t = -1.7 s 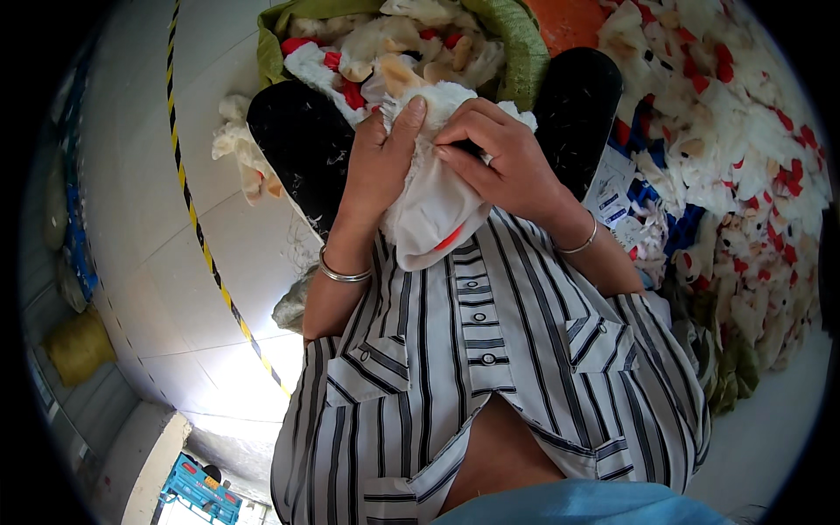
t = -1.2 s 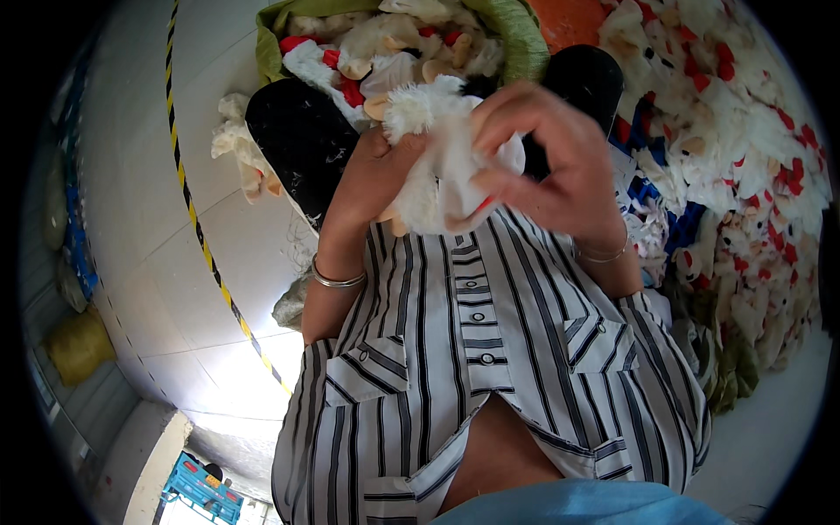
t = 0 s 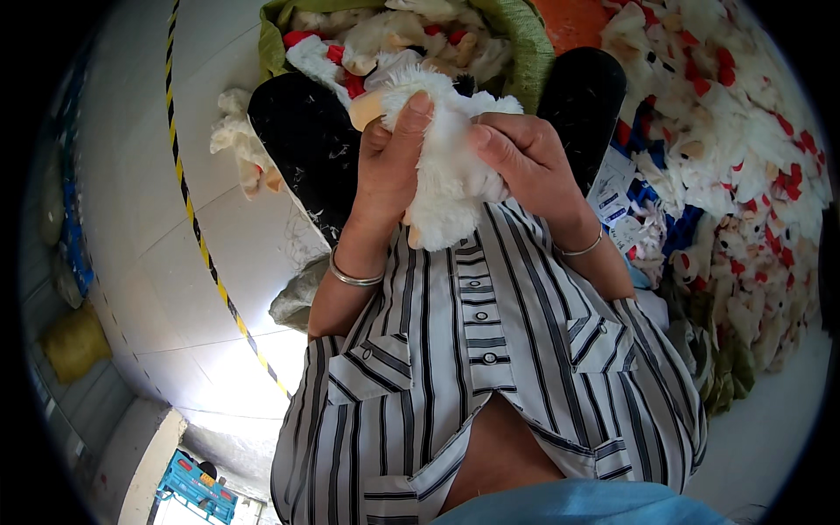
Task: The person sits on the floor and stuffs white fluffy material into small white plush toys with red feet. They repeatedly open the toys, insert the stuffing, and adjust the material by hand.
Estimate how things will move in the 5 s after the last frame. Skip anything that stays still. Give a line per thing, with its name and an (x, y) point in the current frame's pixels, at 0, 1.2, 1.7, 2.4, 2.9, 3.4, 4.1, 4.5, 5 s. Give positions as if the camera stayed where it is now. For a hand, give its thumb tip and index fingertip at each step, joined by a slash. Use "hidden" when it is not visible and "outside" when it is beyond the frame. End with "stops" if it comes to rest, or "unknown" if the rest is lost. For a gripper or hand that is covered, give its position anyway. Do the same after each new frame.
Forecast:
white plush lamb skin with red feet: (444, 157) (444, 142) (485, 79) (448, 67) (475, 105) (477, 92) (460, 71) (448, 62) (447, 61)
left hand: (418, 94)/(442, 110) (436, 107)/(449, 108) outside (436, 101)/(417, 80) (458, 70)/(461, 50) (497, 98)/(500, 65) (481, 125)/(476, 110) (486, 115)/(493, 98) (497, 122)/(498, 103)
right hand: (473, 133)/(480, 167) (483, 128)/(481, 125) (637, 51)/(606, 12) (471, 122)/(464, 91) (511, 73)/(507, 48) (571, 72)/(556, 51) (542, 119)/(530, 107) (559, 109)/(540, 93) (579, 101)/(560, 84)

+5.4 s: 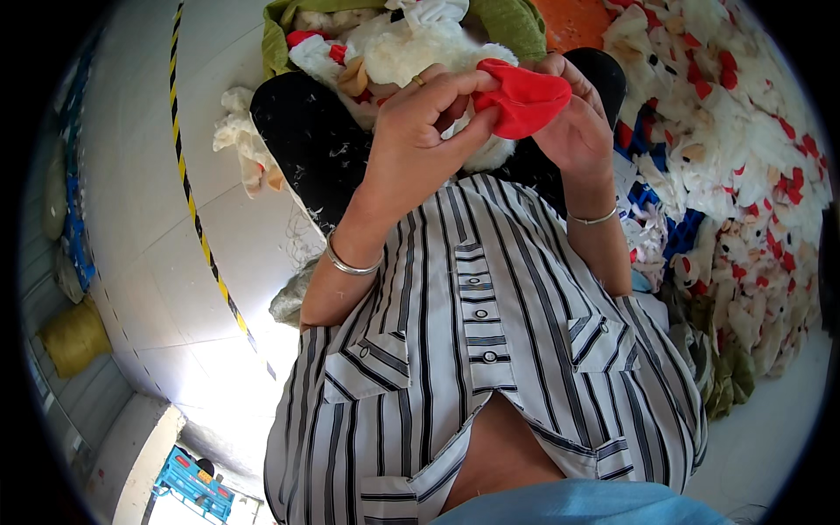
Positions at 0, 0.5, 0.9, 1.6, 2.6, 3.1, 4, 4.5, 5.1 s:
white plush lamb skin with red feet: (430, 59) (429, 59) (433, 60) (450, 76) (460, 78) (453, 84) (434, 67) stops
left hand: (488, 116)/(489, 93) (489, 120)/(491, 95) (486, 132)/(484, 100) (448, 115)/(435, 103) (422, 155)/(405, 136) (389, 97)/(398, 98) (442, 128)/(436, 101) (456, 132)/(436, 111) (443, 131)/(441, 101)
right hand: (557, 93)/(546, 82) (555, 94)/(542, 83) (530, 123)/(513, 113) (530, 130)/(543, 107) (614, 94)/(602, 81) (553, 94)/(538, 90) (464, 135)/(466, 114) (468, 124)/(464, 112) (473, 122)/(454, 89)

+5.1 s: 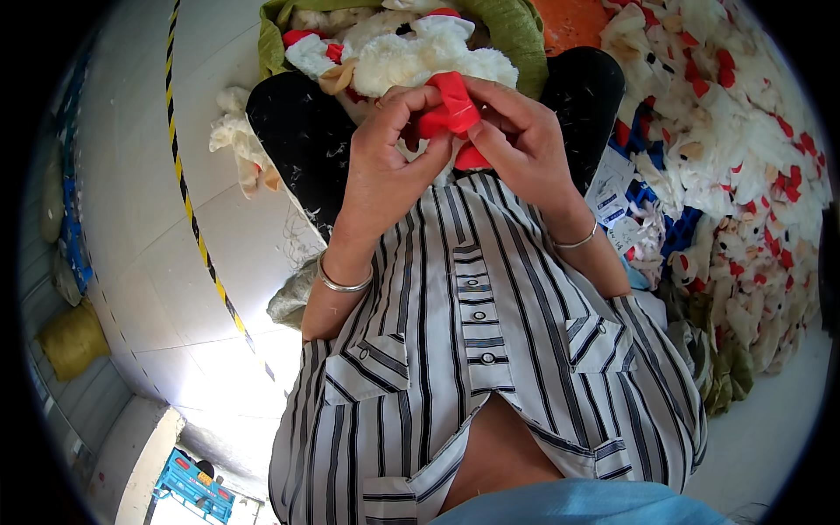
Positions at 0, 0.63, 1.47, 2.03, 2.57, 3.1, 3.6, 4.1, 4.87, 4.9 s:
white plush lamb skin with red feet: (433, 66) (433, 78) (448, 78) (423, 70) (424, 56) (434, 88) (434, 95) (455, 130) hidden hidden
left hand: (443, 133)/(441, 102) (417, 131)/(413, 104) unknown
right hand: (474, 124)/(454, 91) (485, 118)/(509, 114) unknown

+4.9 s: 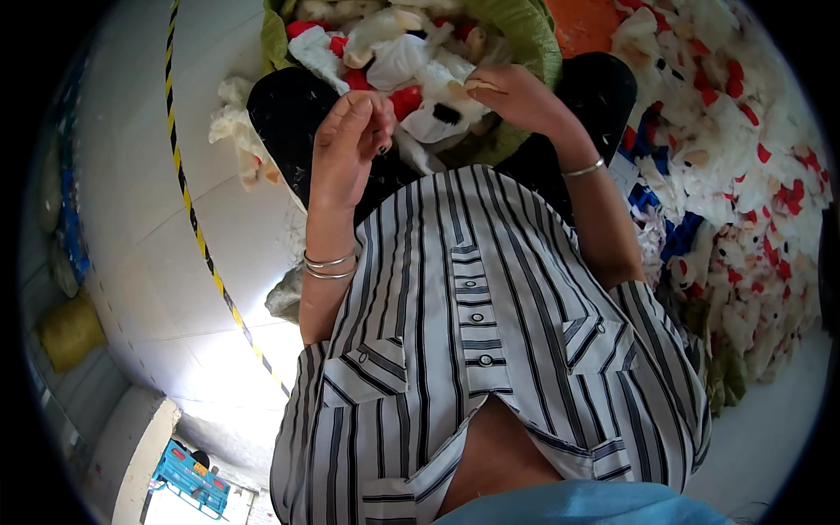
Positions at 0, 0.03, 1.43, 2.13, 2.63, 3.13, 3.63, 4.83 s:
white plush lamb skin with red feet: (433, 102) (431, 93) (492, 156) (482, 154) (484, 168) (467, 173) (451, 161) (442, 140)
left hand: (364, 104)/(377, 110) (376, 103)/(387, 99) (281, 106)/(290, 69) (300, 162)/(306, 171) (470, 167)/(471, 133) (454, 114)/(437, 145) (418, 95)/(435, 103) (405, 88)/(417, 81)
right hand: (475, 94)/(470, 88) (476, 102)/(471, 95) (665, 82)/(658, 60) (693, 128)/(687, 108) (628, 90)/(613, 84) (489, 139)/(498, 127) (489, 138)/(506, 129) (529, 95)/(522, 120)

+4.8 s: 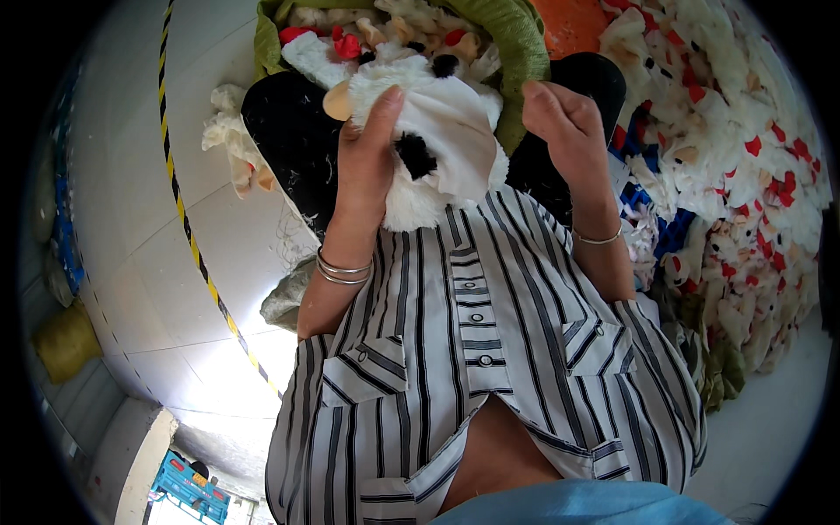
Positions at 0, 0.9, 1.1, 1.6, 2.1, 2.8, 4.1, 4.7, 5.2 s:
white plush lamb skin with red feet: (436, 144) (440, 142) (438, 142) (483, 90) (431, 90) (437, 94) (423, 80) (418, 76) (416, 71)
left hand: (398, 93)/(410, 86) (428, 104)/(431, 98) (432, 107)/(437, 105) (391, 46)/(394, 35) (410, 120)/(388, 100) (437, 95)/(433, 66) (452, 113)/(462, 95) (454, 85)/(458, 74) (462, 94)/(465, 82)
right hand: (521, 97)/(514, 121) (470, 159)/(459, 123) (452, 168)/(451, 142) (623, 85)/(620, 57) (478, 109)/(485, 87) (482, 85)/(478, 66) (521, 82)/(529, 71) (461, 112)/(493, 108) (493, 90)/(505, 81)

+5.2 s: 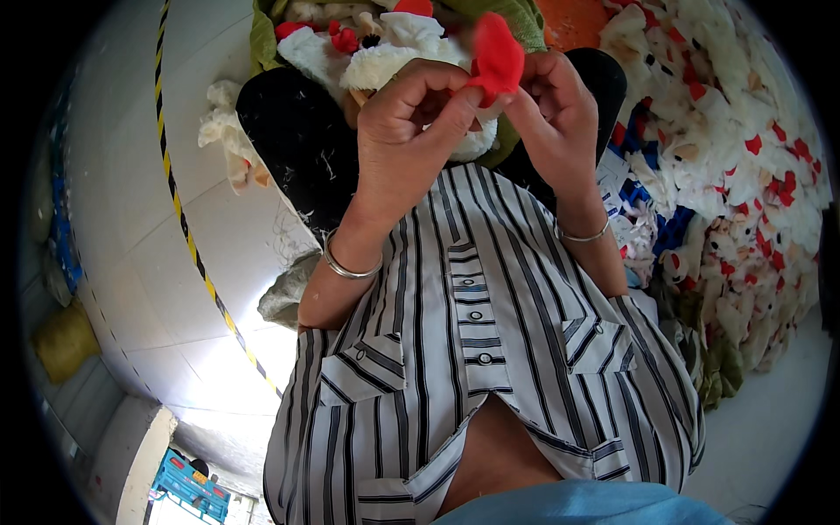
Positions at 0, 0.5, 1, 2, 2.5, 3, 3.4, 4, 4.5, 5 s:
white plush lamb skin with red feet: (420, 68) (420, 67) (423, 64) (505, 77) (506, 78) (520, 65) (523, 64) (439, 38) (418, 64) (415, 74)
left hand: (468, 92)/(471, 80) (494, 115)/(494, 103) (484, 118)/(473, 97) (403, 115)/(396, 94) (440, 79)/(423, 33) (358, 35)/(353, 38) (429, 59)/(429, 33) (286, 15)/(277, 7) outside outside
right hand: (499, 88)/(510, 79) (501, 79)/(506, 72) (506, 109)/(492, 106) (671, 48)/(658, 36) (698, 91)/(685, 70) (728, 98)/(722, 78) (737, 102)/(728, 85) outside (367, 9)/outside (362, 5)/outside

